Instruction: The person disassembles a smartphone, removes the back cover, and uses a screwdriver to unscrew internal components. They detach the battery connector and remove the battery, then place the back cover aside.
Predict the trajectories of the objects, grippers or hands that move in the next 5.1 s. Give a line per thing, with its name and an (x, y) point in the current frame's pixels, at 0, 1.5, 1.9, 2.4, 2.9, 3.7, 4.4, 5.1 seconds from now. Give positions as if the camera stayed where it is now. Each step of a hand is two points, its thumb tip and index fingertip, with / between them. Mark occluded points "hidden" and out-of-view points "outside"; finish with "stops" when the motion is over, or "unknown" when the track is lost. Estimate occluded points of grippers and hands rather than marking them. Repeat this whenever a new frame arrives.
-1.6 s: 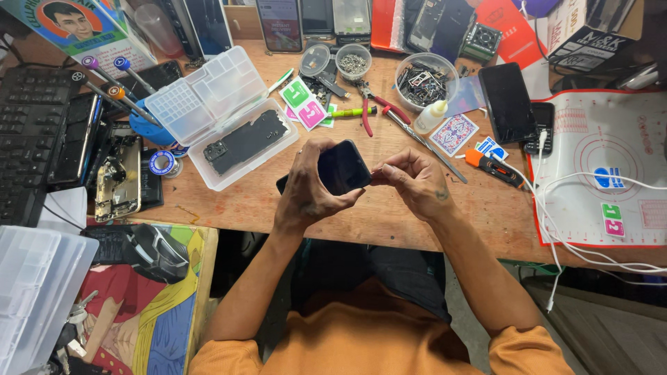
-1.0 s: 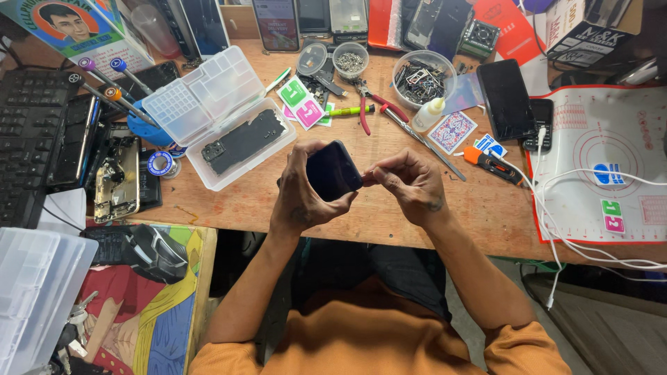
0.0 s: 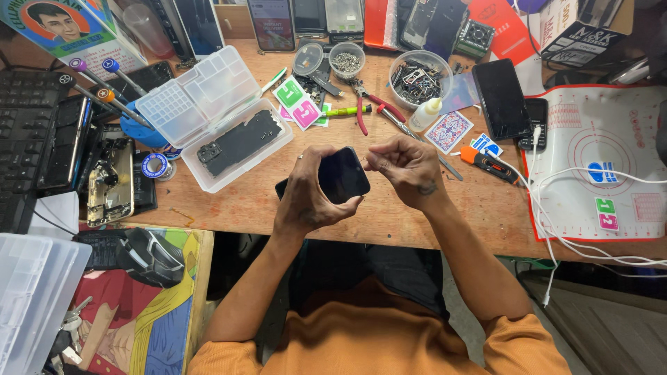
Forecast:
black smartphone with open back: (329, 178) (335, 189) (332, 192) (330, 195) (327, 197) (322, 196) (322, 180) (342, 174)
small SIM card tray: hidden hidden hidden (361, 175) (361, 174) (266, 135) stops
thin SIM ejector pin: (364, 164) hidden hidden hidden hidden (388, 162) stops
left hand: (357, 199)/(333, 151) (361, 203)/(345, 164) (355, 210)/(341, 168) (354, 215)/(340, 171) (350, 216)/(333, 169) (348, 211)/(326, 167) (309, 144)/(340, 146) (315, 149)/(340, 146)
right hand: (373, 158)/(373, 155) (364, 169)/(361, 162) (364, 172)/(361, 166) (367, 175)/(358, 171) (370, 171)/(356, 170) (276, 128)/(276, 124) (377, 152)/(375, 154) (365, 181)/(360, 162)

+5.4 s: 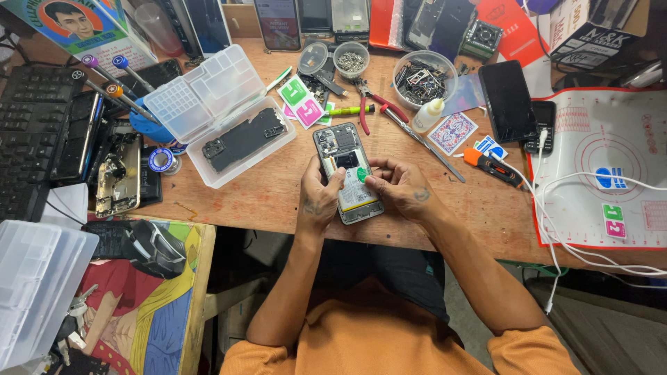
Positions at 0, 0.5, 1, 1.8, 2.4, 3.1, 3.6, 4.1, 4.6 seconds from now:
black smartphone with open back: (348, 174) (349, 174) (342, 181) (347, 192) (343, 191) stops
red-capped precision screwdriver: (419, 140) (419, 140) (419, 140) (411, 137) (401, 147) (374, 146) (366, 151) (367, 149) (361, 155)
left hand: (344, 168)/(343, 159) (345, 171)/(345, 157) (338, 176)/(332, 143) (361, 210)/(340, 160) (352, 217)/(345, 164) (358, 216)/(340, 168) stops
right hand: (368, 179)/(365, 163) (369, 182)/(363, 168) (393, 163)/(391, 152) (395, 149)/(402, 136) (400, 148)/(400, 139) (370, 161)/(385, 117) (362, 166)/(366, 130) (362, 164)/(369, 129) (358, 168)/(358, 139)

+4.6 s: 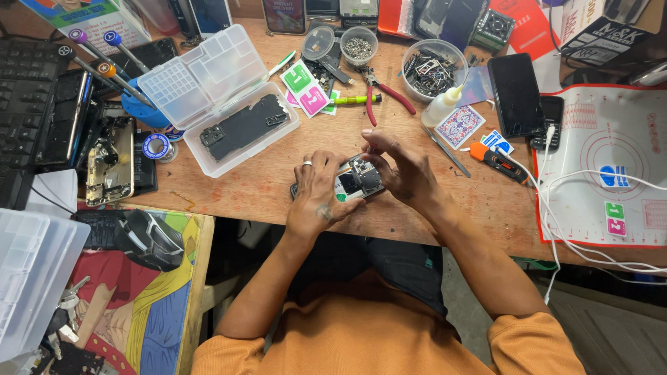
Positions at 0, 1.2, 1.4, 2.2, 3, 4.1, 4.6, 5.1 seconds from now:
black smartphone with open back: (345, 181) (345, 181) (343, 181) (345, 181) (345, 185) (345, 185) (345, 179) (343, 162)
red-capped precision screwdriver: (369, 146) (374, 143) (375, 143) (381, 139) (400, 133) (399, 127) (404, 154) (431, 144)
left hand: (363, 208)/(346, 158) (367, 207)/(347, 157) (372, 205)/(347, 156) (368, 204)/(348, 157) (340, 155)/(337, 157) (363, 194)/(339, 149) (375, 202)/(346, 160) (367, 160)/(338, 142)
right hand: (365, 160)/(367, 130) (368, 157)/(377, 126) (371, 154)/(378, 121) (375, 149)/(389, 115) (393, 140)/(422, 104) (393, 137)/(399, 113) (392, 152)/(396, 141) (376, 168)/(369, 147)

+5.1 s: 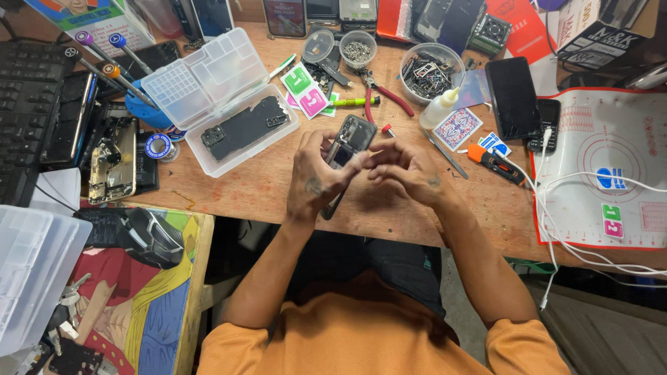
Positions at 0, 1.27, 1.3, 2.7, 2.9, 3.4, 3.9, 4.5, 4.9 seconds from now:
black smartphone with open back: (343, 159) (375, 149) (375, 149) (369, 165) (370, 167) (370, 172) (370, 174) (368, 176) (367, 158)
left hand: (367, 158)/(339, 140) (340, 148)/(346, 145) (340, 149)/(346, 147) (333, 157)/(339, 136) (332, 154)/(340, 136) (330, 152)/(338, 150) (331, 154)/(334, 155) (334, 169)/(336, 167) (329, 171)/(336, 169)
right hand: (376, 165)/(370, 145) (371, 190)/(379, 118) (371, 190)/(379, 118) (384, 195)/(367, 134) (383, 197)/(364, 136) (386, 204)/(361, 143) (389, 199)/(359, 147) (397, 186)/(354, 151) (396, 162)/(375, 120)

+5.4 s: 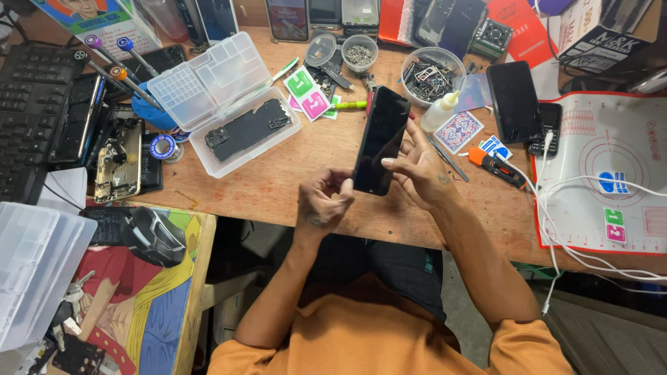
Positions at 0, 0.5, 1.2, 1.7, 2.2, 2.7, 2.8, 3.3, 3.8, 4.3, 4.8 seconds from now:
black smartphone with open back: (381, 141) (392, 146) (387, 151) (386, 152) (382, 157) (382, 157) (381, 157) (380, 157) (380, 157) (378, 159) (375, 162)
left hand: (357, 185)/(354, 177) (371, 182)/(370, 180) (367, 177)/(366, 184) (367, 174)/(365, 155) (362, 162)/(364, 148) (363, 163)/(366, 152) (363, 162)/(365, 151) (363, 162)/(364, 152) (365, 160)/(364, 149) (361, 158)/(361, 146) (353, 147)/(351, 133)
right hand: (388, 166)/(400, 114) (383, 170)/(404, 114) (374, 179)/(399, 116) (373, 178)/(396, 114) (371, 182)/(387, 118) (371, 182)/(388, 116) (372, 183)/(389, 118) (370, 185)/(390, 117) (369, 185)/(387, 118) (365, 189)/(387, 116) (363, 195)/(384, 121)

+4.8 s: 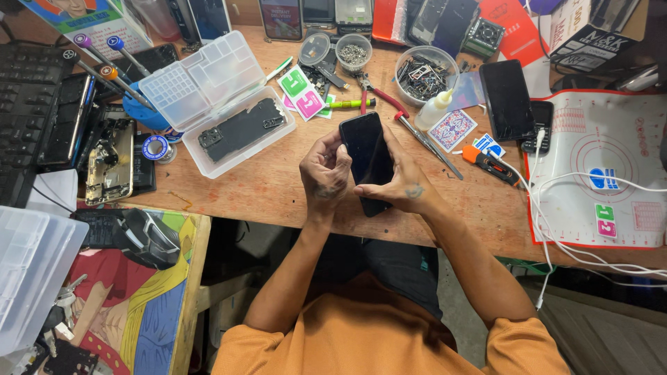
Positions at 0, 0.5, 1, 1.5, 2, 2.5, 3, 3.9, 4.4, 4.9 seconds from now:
black smartphone with open back: (368, 161) (365, 163) (363, 168) (361, 171) (365, 175) (364, 180) (364, 186) (356, 140) (377, 145) (371, 150)
left hand: (345, 147)/(343, 132) (333, 141)/(336, 131) (328, 147)/(332, 141) (324, 153)/(328, 149) (330, 166)/(337, 158) (331, 171)/(338, 146) (332, 163)/(340, 159) (313, 167)/(315, 166) (351, 187)/(348, 184) (351, 188)/(352, 169)
right hand: (356, 194)/(376, 120) (358, 200)/(376, 123) (362, 204)/(371, 126) (365, 207)/(366, 131) (368, 208)/(361, 142) (374, 208)/(354, 148) (378, 216)/(344, 156) (378, 155)/(391, 111) (359, 152)/(400, 101) (355, 165)/(386, 100)

